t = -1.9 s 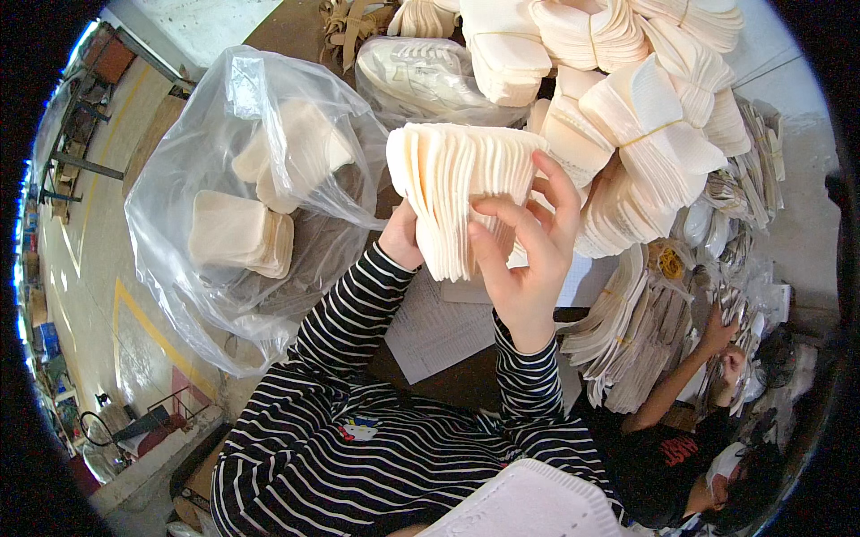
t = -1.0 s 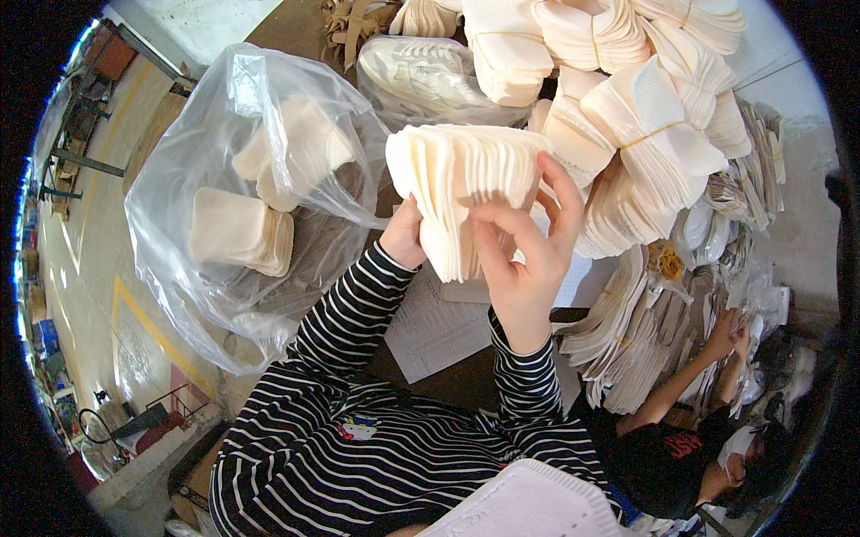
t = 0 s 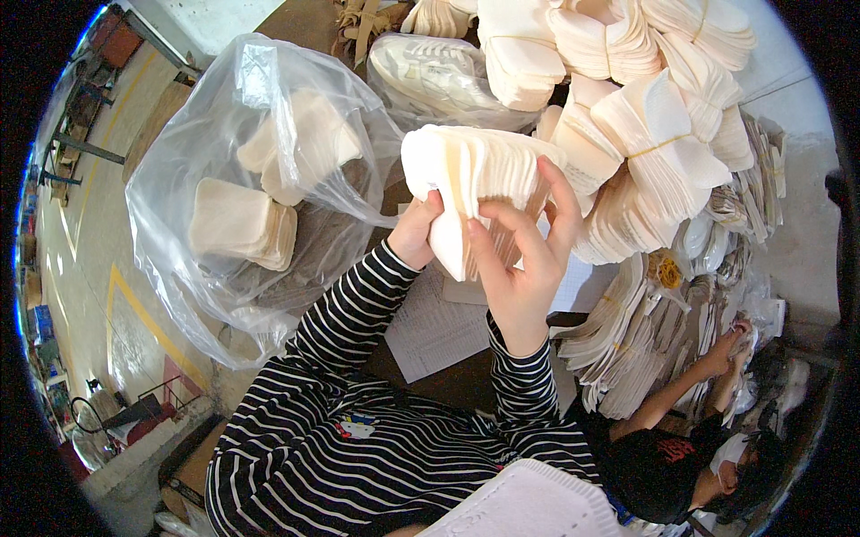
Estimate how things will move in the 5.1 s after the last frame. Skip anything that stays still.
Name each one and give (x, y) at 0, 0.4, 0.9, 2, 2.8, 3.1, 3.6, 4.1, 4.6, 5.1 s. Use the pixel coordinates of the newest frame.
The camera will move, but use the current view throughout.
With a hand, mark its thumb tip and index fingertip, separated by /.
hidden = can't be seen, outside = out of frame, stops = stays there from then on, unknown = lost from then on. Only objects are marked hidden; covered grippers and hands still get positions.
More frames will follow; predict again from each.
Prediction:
thick stack of cream fabric pads: (473, 188) (470, 177) (367, 261) (485, 303) (371, 284) (367, 270) (403, 321) (465, 348) (494, 391) (466, 310)
yellow rubber band: hidden hidden hidden hidden hidden hidden (639, 318) (563, 397) (460, 470) (460, 339)
left hand: (426, 183)/(464, 168) (421, 193)/(462, 174) (334, 271)/(356, 243) (443, 318)/(455, 281) (361, 311)/(357, 257) (358, 299)/(345, 245) (354, 344)/(384, 303) (425, 333)/(472, 307) (488, 378)/(494, 339) (421, 315)/(463, 263)
right hand: (476, 225)/(486, 208) (464, 227)/(478, 205) (515, 259)/(543, 236) (502, 370)/(494, 354) (668, 289)/(671, 282) (655, 252)/(659, 253) (649, 324)/(642, 326) (576, 348)/(602, 301) (473, 510)/(435, 486) (623, 330)/(624, 276)

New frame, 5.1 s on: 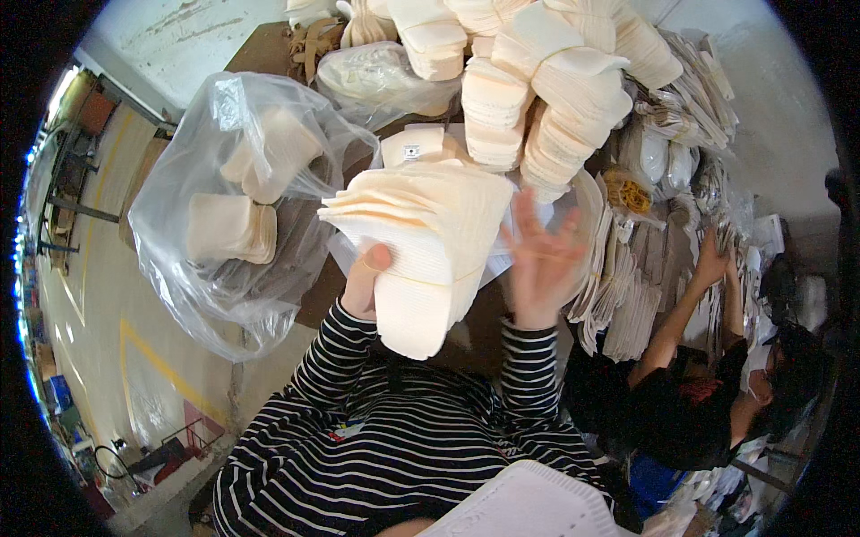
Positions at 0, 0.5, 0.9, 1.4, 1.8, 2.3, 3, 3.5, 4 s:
thick stack of cream fabric pads: (419, 248) (431, 347) (425, 254) (462, 302) (490, 278) (313, 15) hidden hidden hidden
yellow rubber band: (423, 281) (451, 283) (472, 286) (449, 312) (489, 278) hidden hidden hidden hidden
left hand: (371, 249)/(414, 214) (449, 343)/(457, 327) (422, 254)/(422, 224) (450, 339)/(467, 246) (440, 329)/(436, 214) (249, 87)/(299, 63) (562, 429)/(572, 353) (453, 314)/(441, 304) (408, 236)/(390, 204)
right hand: (587, 244)/(578, 200) (465, 376)/(434, 282) (506, 298)/(503, 241) (471, 325)/(499, 223) (517, 296)/(545, 219) (463, 287)/(468, 259) (464, 281)/(462, 264) (471, 281)/(468, 266) (483, 254)/(491, 235)

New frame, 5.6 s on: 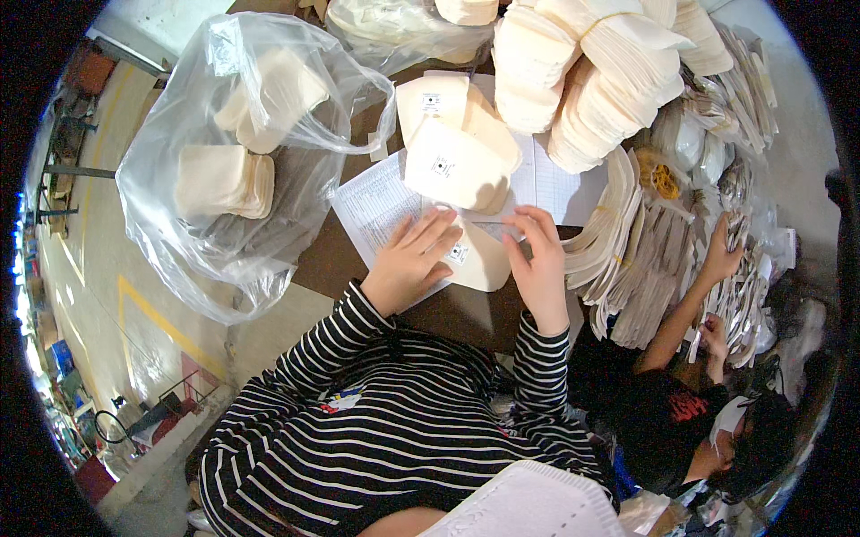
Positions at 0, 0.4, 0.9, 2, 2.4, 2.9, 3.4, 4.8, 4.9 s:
cream fabric pads with label: (470, 255) (461, 252) (461, 252) (464, 267) (460, 254) (459, 257) (452, 263) (442, 264) (440, 264)
thin bunch of cream fabric pads: (454, 168) (448, 163) (434, 186) (464, 261) (460, 254) (459, 257) (452, 263) hidden hidden
thin bunch of cream fabric pads: hidden hidden (465, 159) (465, 159) (465, 159) (465, 159) (465, 159) (442, 262) (440, 262)
left hand: (440, 259)/(452, 227) (412, 213)/(399, 168) (408, 184)/(400, 160) (431, 256)/(425, 250) (430, 240)/(419, 220) (428, 249)/(428, 218) (420, 265)/(425, 232) (411, 244)/(402, 194) (410, 243)/(403, 198)
right hand: (508, 236)/(508, 215) (477, 197)/(490, 170) (486, 212)/(494, 188) (508, 276)/(510, 269) (504, 265)/(511, 252) (492, 273)/(502, 254) (487, 278)/(492, 257) (486, 274)/(487, 264) (483, 276)/(483, 266)

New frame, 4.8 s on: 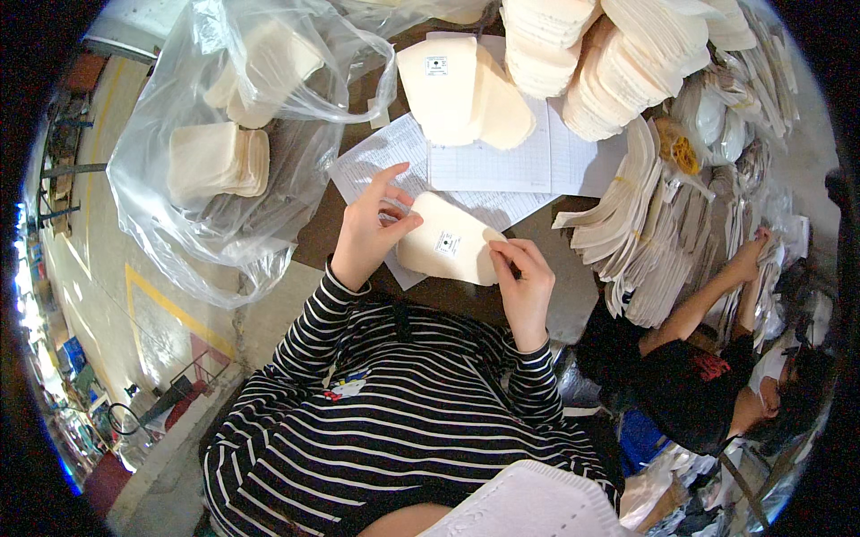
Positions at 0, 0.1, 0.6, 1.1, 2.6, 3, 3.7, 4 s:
small stack of labelled cream pads: (439, 87) (439, 87) (439, 87) (433, 97) (479, 143) (468, 147) (505, 143) (497, 165)
left hand: (417, 222)/(406, 169) (415, 221)/(407, 173) (421, 147)/(401, 110) (418, 114)/(418, 100) (430, 153)/(422, 139) (418, 148)/(418, 133) (477, 124)/(479, 98) (460, 163)/(479, 136)
right hand: (497, 252)/(498, 241) (494, 254)/(494, 243) (515, 243)/(517, 229) (506, 240)/(506, 222) (505, 179)/(521, 150) (502, 182)/(509, 158) (529, 180)/(550, 157) (518, 197)/(527, 166)

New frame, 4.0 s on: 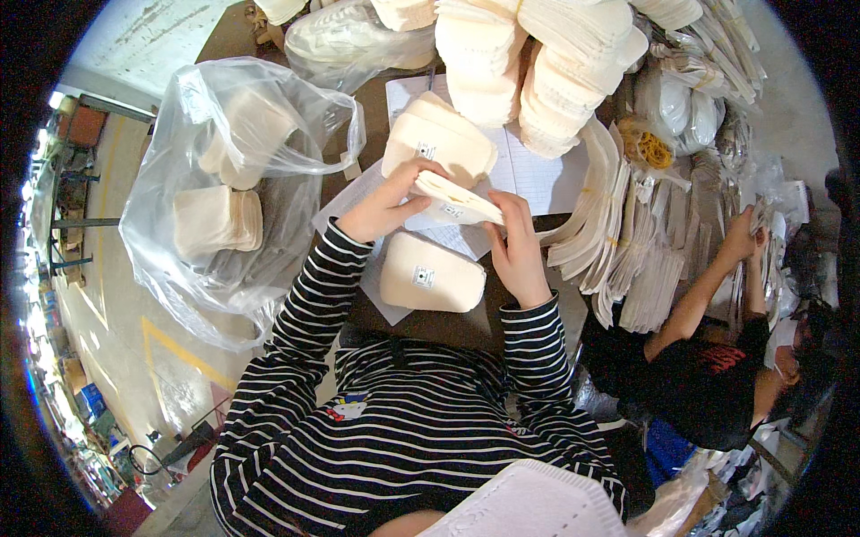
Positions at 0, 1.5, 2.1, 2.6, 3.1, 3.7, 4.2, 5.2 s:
small stack of labelled cream pads: (457, 199) (434, 147) (433, 146) (428, 164) (430, 202) (421, 189) (427, 192) (429, 218)
left hand: (430, 201)/(444, 173) (387, 262)/(357, 220) (375, 202)/(369, 171) (410, 186)/(382, 123) (415, 215)/(414, 170) (403, 203)/(393, 166) (394, 210)/(393, 175) (389, 227)/(386, 192)
right hand: (491, 225)/(493, 194) (456, 292)/(464, 238) (461, 170)/(481, 144) (466, 184)/(469, 156) (457, 220)/(459, 173) (464, 202)/(461, 172) (473, 209)/(471, 186) (487, 235)/(487, 209)

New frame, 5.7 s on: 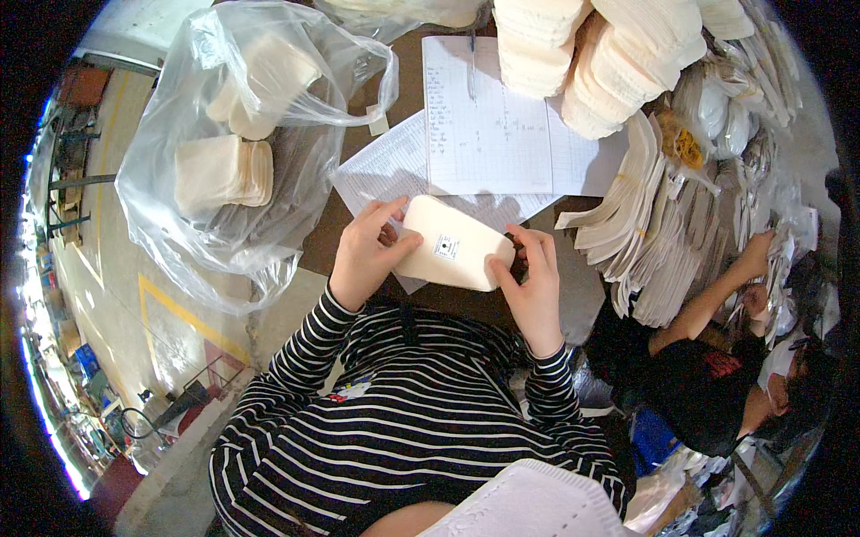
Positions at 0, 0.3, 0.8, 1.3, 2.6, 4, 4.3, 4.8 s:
stack of cream fabric pads: (270, 83) (270, 83) (270, 83) (283, 71) (495, 124) (497, 117) (490, 121) (488, 120)
left hand: (415, 241)/(404, 199) (438, 286)/(460, 222) (353, 180)/(354, 160) (282, 62)/(275, 51) (462, 135)/(463, 83) (457, 133)/(449, 101) (449, 132)/(438, 117) (445, 127)/(443, 108)
right hand: (493, 267)/(512, 227) (473, 292)/(471, 229) (513, 266)/(519, 221) (522, 265)/(523, 235) (507, 153)/(553, 111) (538, 149)/(548, 140) (526, 153)/(542, 131) (519, 154)/(527, 137)

